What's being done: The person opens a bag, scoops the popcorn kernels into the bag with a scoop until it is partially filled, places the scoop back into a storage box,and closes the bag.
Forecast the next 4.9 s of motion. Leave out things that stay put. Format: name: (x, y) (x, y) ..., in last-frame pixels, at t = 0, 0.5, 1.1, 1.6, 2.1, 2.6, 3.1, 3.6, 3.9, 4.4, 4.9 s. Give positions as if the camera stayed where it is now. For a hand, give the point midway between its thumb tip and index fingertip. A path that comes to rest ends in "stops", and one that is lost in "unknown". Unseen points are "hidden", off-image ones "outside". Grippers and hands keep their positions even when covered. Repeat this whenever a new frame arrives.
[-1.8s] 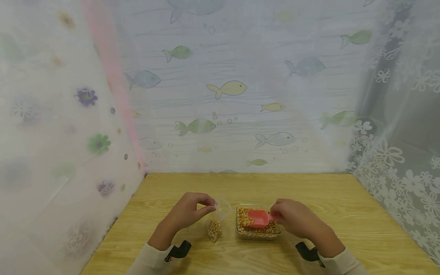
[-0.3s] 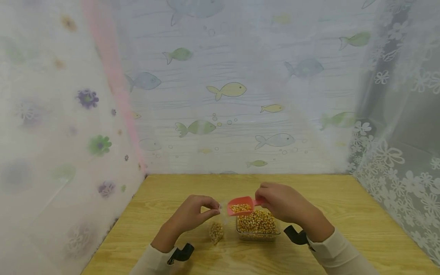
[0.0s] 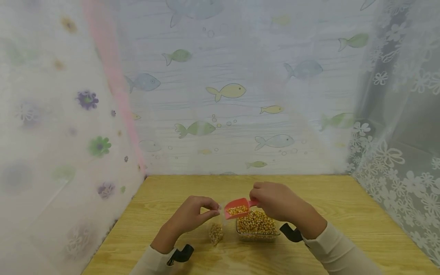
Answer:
pink plastic scoop: (239, 208) (237, 209) (236, 208) (235, 208) (234, 206) (234, 203) (246, 201) (259, 205) (264, 213) (266, 215) (266, 217)
left hand: (217, 212) (218, 213) (219, 212) (218, 215) (217, 216) (217, 215) (216, 212) (214, 205) (211, 204) (215, 206) (219, 207)
right hand: (253, 206) (252, 205) (250, 203) (249, 203) (248, 200) (250, 201) (261, 203) (273, 208) (275, 209) (274, 211) (275, 216)

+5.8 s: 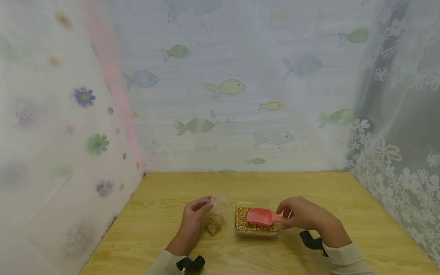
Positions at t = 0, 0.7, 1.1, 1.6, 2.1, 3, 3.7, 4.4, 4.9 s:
pink plastic scoop: (263, 217) (258, 212) (264, 209) (265, 205) (259, 208) (253, 195) (235, 197) (229, 197) (231, 200)
right hand: (276, 221) (269, 207) (277, 202) (274, 200) (272, 202) (269, 193) (249, 192) (239, 189) (242, 193)

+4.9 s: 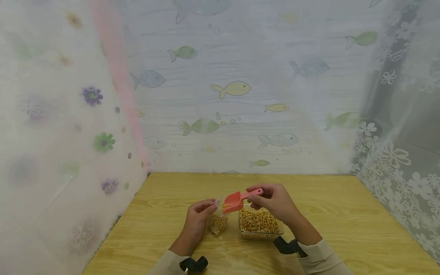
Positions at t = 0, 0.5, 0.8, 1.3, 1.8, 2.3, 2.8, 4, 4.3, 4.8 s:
pink plastic scoop: (235, 201) (234, 199) (234, 201) (240, 199) (251, 202) (259, 207) (265, 213) (265, 213) (263, 214) (261, 215)
left hand: (215, 205) (215, 204) (214, 204) (214, 204) (214, 204) (213, 203) (208, 196) (211, 199) stops
right hand: (246, 194) (247, 192) (246, 193) (255, 192) (266, 197) (275, 202) (280, 206) (279, 207) (276, 209) (273, 209)

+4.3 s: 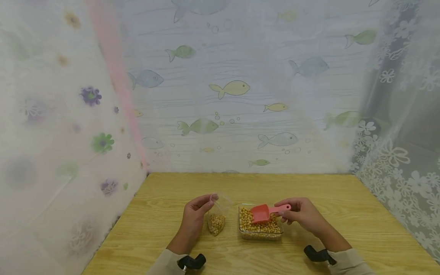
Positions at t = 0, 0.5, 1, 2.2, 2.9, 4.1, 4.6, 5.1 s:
pink plastic scoop: (263, 213) (261, 214) (260, 214) (261, 207) (256, 201) (234, 196) (235, 197) (230, 196)
right hand: (276, 208) (274, 208) (273, 208) (276, 205) (273, 197) (245, 188) (242, 188) (239, 188)

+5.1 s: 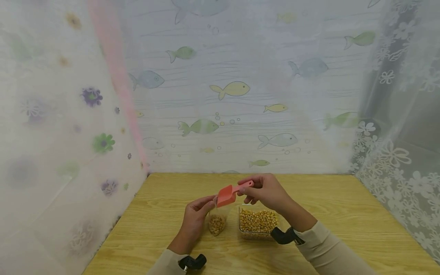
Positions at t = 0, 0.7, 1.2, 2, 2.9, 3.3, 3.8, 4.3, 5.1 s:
pink plastic scoop: (229, 195) (232, 196) (248, 199) (266, 213) (284, 215) (279, 217) (270, 220) (263, 220) (267, 216)
right hand: (238, 187) (243, 188) (261, 192) (278, 204) (291, 204) (289, 207) (281, 212) (276, 212) (280, 210)

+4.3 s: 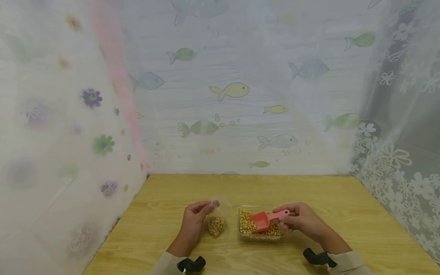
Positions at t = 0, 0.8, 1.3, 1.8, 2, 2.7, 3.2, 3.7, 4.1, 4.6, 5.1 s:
pink plastic scoop: (262, 222) (265, 217) (264, 213) (255, 204) (250, 202) (235, 202) (233, 200) (232, 198) (233, 196) (249, 200) (258, 214)
right hand: (275, 213) (279, 211) (279, 208) (272, 201) (267, 199) (250, 194) (243, 192) (239, 191) (244, 189) (262, 195) (271, 207)

